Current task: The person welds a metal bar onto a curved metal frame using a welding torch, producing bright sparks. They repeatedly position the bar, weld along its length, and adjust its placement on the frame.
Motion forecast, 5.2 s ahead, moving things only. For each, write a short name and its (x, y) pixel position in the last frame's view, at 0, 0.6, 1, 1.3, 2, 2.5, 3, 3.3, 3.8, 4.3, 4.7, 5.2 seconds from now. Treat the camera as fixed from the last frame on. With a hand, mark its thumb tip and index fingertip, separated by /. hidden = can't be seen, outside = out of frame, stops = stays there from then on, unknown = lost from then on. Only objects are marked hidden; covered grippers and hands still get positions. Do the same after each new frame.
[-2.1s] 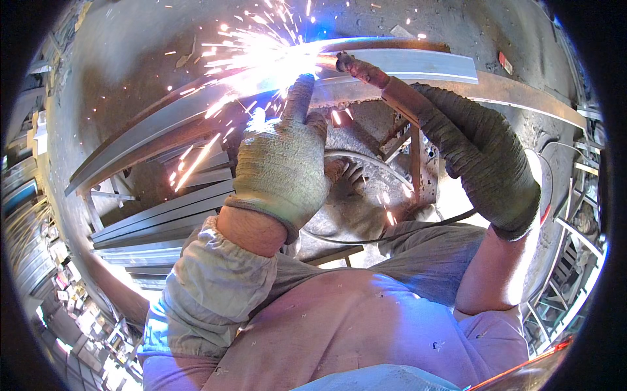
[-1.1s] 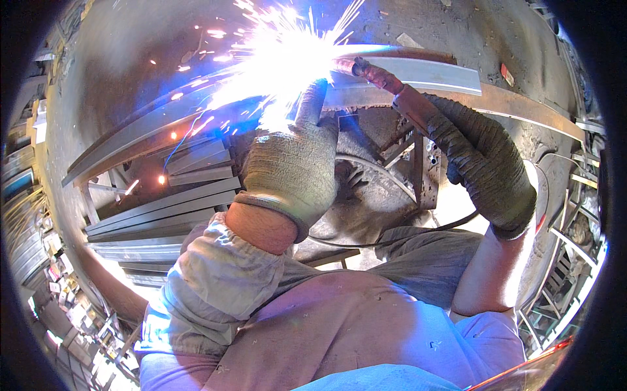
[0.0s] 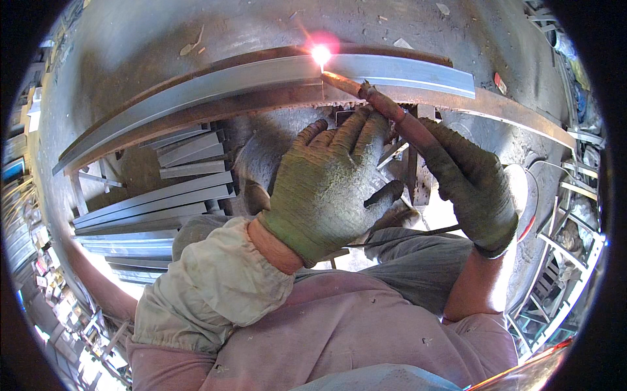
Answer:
welding torch with red handle: (411, 128) (410, 130) (409, 128) (408, 127) (397, 164) (361, 156) (360, 153) (359, 152) (359, 152) (359, 154) (382, 159) (432, 124)
left hand: (391, 186)/(380, 117) (390, 190)/(380, 107) (390, 190)/(380, 111) (390, 189)/(382, 113) (389, 209)/(389, 158) (360, 199)/(348, 153) (359, 200)/(344, 150) (355, 196)/(345, 149) (362, 198)/(347, 159) (358, 197)/(344, 143) (375, 211)/(372, 161) (223, 94)/(205, 60)
right hand: (425, 149)/(420, 122) (426, 151)/(412, 131) (425, 147)/(412, 126) (425, 145)/(412, 126) (416, 182)/(389, 188) (364, 176)/(369, 154) (365, 172)/(367, 162) (363, 171)/(367, 163) (366, 174)/(366, 161) (366, 175)/(369, 158) (389, 180)/(391, 159) (440, 147)/(425, 131)

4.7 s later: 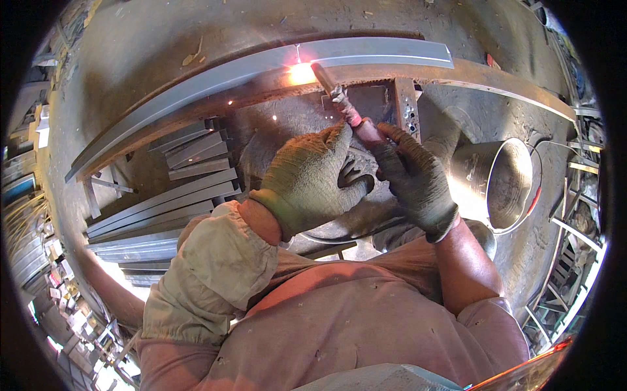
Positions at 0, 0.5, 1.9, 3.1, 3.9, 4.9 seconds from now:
welding torch with red handle: (366, 132) (407, 91) (420, 92) (415, 89) (390, 112) (387, 111)
left hand: (363, 181)/(356, 133) (220, 91)/(203, 63) (223, 92)/(210, 68) (218, 91)/(213, 63) (388, 180)/(376, 108) (388, 184)/(370, 99)
right hand: (375, 152)/(378, 135) (416, 110)/(404, 100) (430, 110)/(414, 113) (421, 113)/(414, 97) (401, 135)/(397, 113) (397, 133)/(391, 110)

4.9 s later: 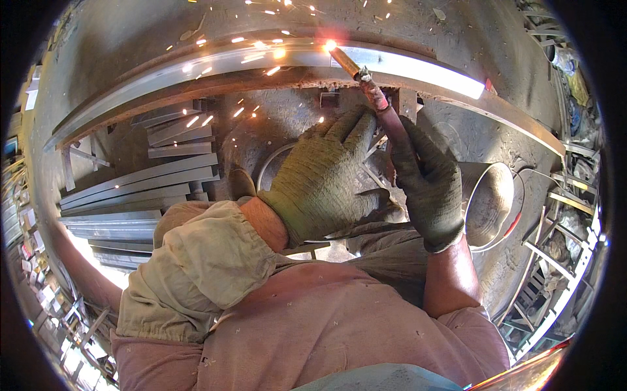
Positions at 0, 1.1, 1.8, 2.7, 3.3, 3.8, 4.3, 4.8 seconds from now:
left hand: (379, 192)/(375, 105) (378, 193)/(373, 109) (378, 195)/(376, 105) (381, 198)/(375, 110) (381, 201)/(374, 113) (376, 201)/(372, 117) (379, 202)/(373, 118) (381, 205)/(370, 122)
right hand: (395, 144)/(392, 119) (394, 148)/(393, 123) (394, 148)/(391, 122) (394, 150)/(394, 130) (394, 150)/(392, 128) (393, 150)/(391, 124) (395, 155)/(392, 131) (393, 154)/(394, 133)

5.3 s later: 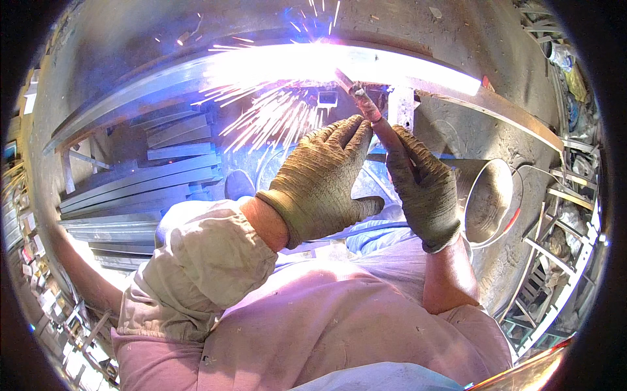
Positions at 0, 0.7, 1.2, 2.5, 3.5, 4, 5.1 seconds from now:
welding torch with red handle: (385, 131) (383, 132) (418, 107) (414, 103) (410, 110) (398, 120) (396, 117)
left hand: (376, 200)/(369, 116) (372, 202)/(369, 116) (217, 72)/(216, 38) (202, 70)/(208, 47) (202, 73)/(208, 41) (392, 177)/(385, 107) unknown
right hand: (389, 151)/(389, 130) (389, 152)/(387, 132) (419, 136)/(418, 115) (418, 130)/(419, 108) (415, 136)/(416, 115) (406, 141)/(406, 118) (404, 143)/(404, 122)

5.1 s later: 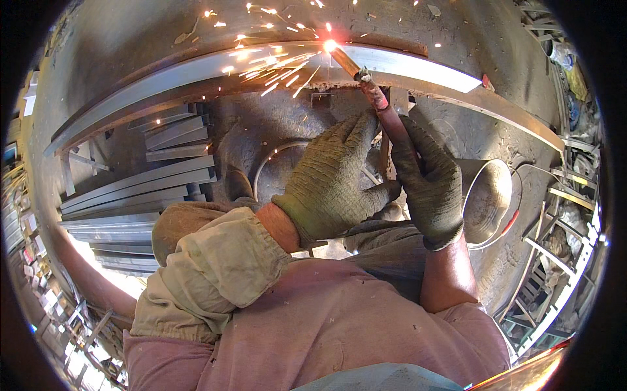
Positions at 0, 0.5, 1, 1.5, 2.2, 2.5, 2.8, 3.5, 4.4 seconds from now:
welding torch with red handle: (389, 119) (389, 121) (389, 122) (389, 125) (389, 127) (389, 130) stops

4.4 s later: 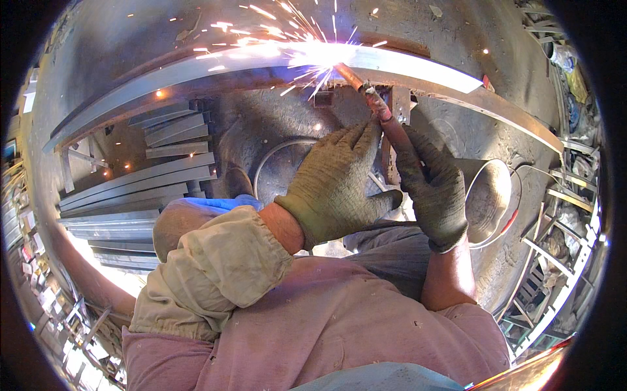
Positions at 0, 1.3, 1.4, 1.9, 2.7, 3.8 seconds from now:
welding torch with red handle: (393, 131) (393, 131) (394, 131) (440, 104) (441, 108) (404, 121)
left hand: (395, 196)/(378, 126) (395, 198)/(379, 122) (393, 196)/(380, 122) (228, 73)/(232, 33) (220, 79)/(216, 54) (391, 182)/(391, 110)
right hand: (399, 151)/(399, 132) (400, 150)/(396, 134) (400, 149)/(396, 133) (439, 132)/(436, 111) (440, 133)/(436, 113) (412, 144)/(411, 124)

